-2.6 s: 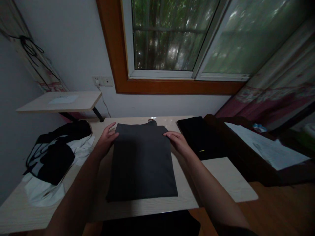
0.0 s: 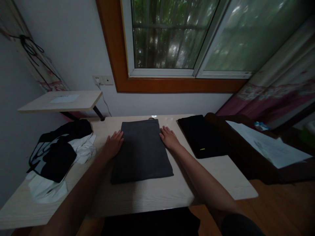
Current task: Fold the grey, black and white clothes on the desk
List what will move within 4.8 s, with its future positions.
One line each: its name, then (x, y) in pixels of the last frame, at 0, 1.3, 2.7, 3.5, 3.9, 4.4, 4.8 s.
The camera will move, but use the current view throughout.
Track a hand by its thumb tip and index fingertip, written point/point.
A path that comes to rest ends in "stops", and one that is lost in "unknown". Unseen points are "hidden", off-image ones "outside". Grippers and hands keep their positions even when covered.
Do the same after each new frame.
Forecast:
grey garment: (141, 147) (141, 147) (141, 139) (141, 133) (140, 134) stops
left hand: (123, 140)/(125, 133) (119, 162)/(122, 150) (122, 148)/(125, 142) (120, 154)/(115, 156) (116, 157)/(113, 159) (116, 162)/(113, 163) (116, 161)/(114, 163)
right hand: (160, 134)/(160, 129) (164, 158)/(162, 147) (162, 145)/(158, 138) (164, 148)/(163, 143) (166, 153)/(165, 146) (166, 155)/(166, 148) (166, 155)/(164, 149)

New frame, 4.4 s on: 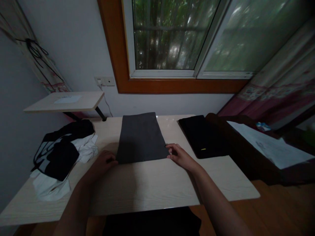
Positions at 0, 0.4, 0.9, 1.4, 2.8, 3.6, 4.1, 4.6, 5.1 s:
left hand: (118, 161)/(115, 162) (118, 160)/(116, 162) (117, 161)/(116, 162) (115, 160)/(115, 162) (129, 162)/(133, 161) (140, 162)/(143, 160) (136, 158)/(137, 157) (102, 147)/(104, 142) (121, 149)/(116, 140)

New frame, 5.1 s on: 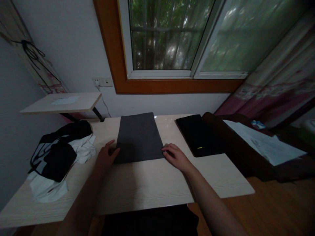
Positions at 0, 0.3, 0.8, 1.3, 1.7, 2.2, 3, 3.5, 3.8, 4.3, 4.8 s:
grey garment: (138, 136) (138, 136) (139, 144) (139, 149) (139, 149) (139, 149) (139, 139) (136, 132) (137, 139) (137, 141) (137, 144)
left hand: (119, 149)/(115, 141) (119, 151)/(114, 140) (117, 163)/(117, 149) (115, 154)/(111, 143) (119, 144)/(114, 136) (125, 146)/(119, 135) (122, 136)/(114, 122) (118, 144)/(114, 127) (118, 147)/(114, 135) (122, 140)/(115, 130) (120, 147)/(118, 137)
right hand: (165, 153)/(161, 150) (165, 154)/(162, 153) (166, 164)/(167, 165) (165, 152)/(162, 142) (158, 145)/(157, 135) (155, 143)/(156, 134) (158, 131)/(158, 127) (161, 138)/(158, 129) (161, 145)/(159, 136) (155, 137)/(159, 128) (158, 144)/(158, 134)

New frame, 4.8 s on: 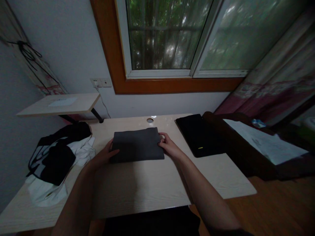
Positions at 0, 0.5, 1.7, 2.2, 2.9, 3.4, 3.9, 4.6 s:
grey garment: (137, 145) (138, 151) (138, 151) (138, 150) (138, 151) (139, 151) (139, 148) (139, 149)
left hand: (120, 149)/(117, 138) (119, 150)/(119, 146) (115, 152)/(114, 153) (118, 142)/(118, 142) (123, 148)/(116, 136) (119, 144)/(116, 137) (119, 140)/(114, 134) (139, 146)/(141, 137)
right hand: (158, 144)/(158, 134) (159, 146)/(158, 137) (160, 146)/(158, 148) (158, 139)/(159, 143) (156, 142)/(158, 134) (160, 144)/(160, 137) (159, 134)/(159, 134) (142, 143)/(139, 136)

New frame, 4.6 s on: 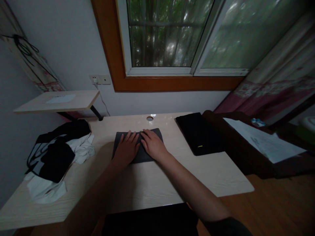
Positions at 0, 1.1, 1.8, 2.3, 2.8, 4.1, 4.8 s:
left hand: (139, 144)/(140, 135) (114, 139)/(117, 136) (115, 142)/(121, 135) (115, 142)/(121, 135) (115, 142)/(120, 135) (117, 141)/(116, 132) (119, 141)/(116, 130)
right hand: (142, 141)/(139, 134) (161, 133)/(158, 133) (164, 137)/(156, 131) (163, 138)/(156, 132) (162, 139)/(156, 132) (162, 134)/(159, 131) (158, 139)/(160, 129)

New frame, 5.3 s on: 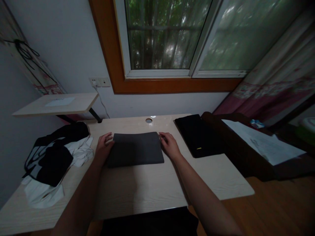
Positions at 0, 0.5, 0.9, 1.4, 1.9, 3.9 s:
left hand: (114, 140)/(111, 133) (130, 147)/(133, 139) (132, 148)/(132, 138) (123, 146)/(125, 138) (123, 166)/(125, 153) (131, 138)/(128, 131)
right hand: (161, 138)/(159, 134) (154, 141)/(148, 136) (139, 148)/(136, 140) (150, 142)/(148, 135) (151, 142)/(150, 136) (150, 145)/(152, 134)

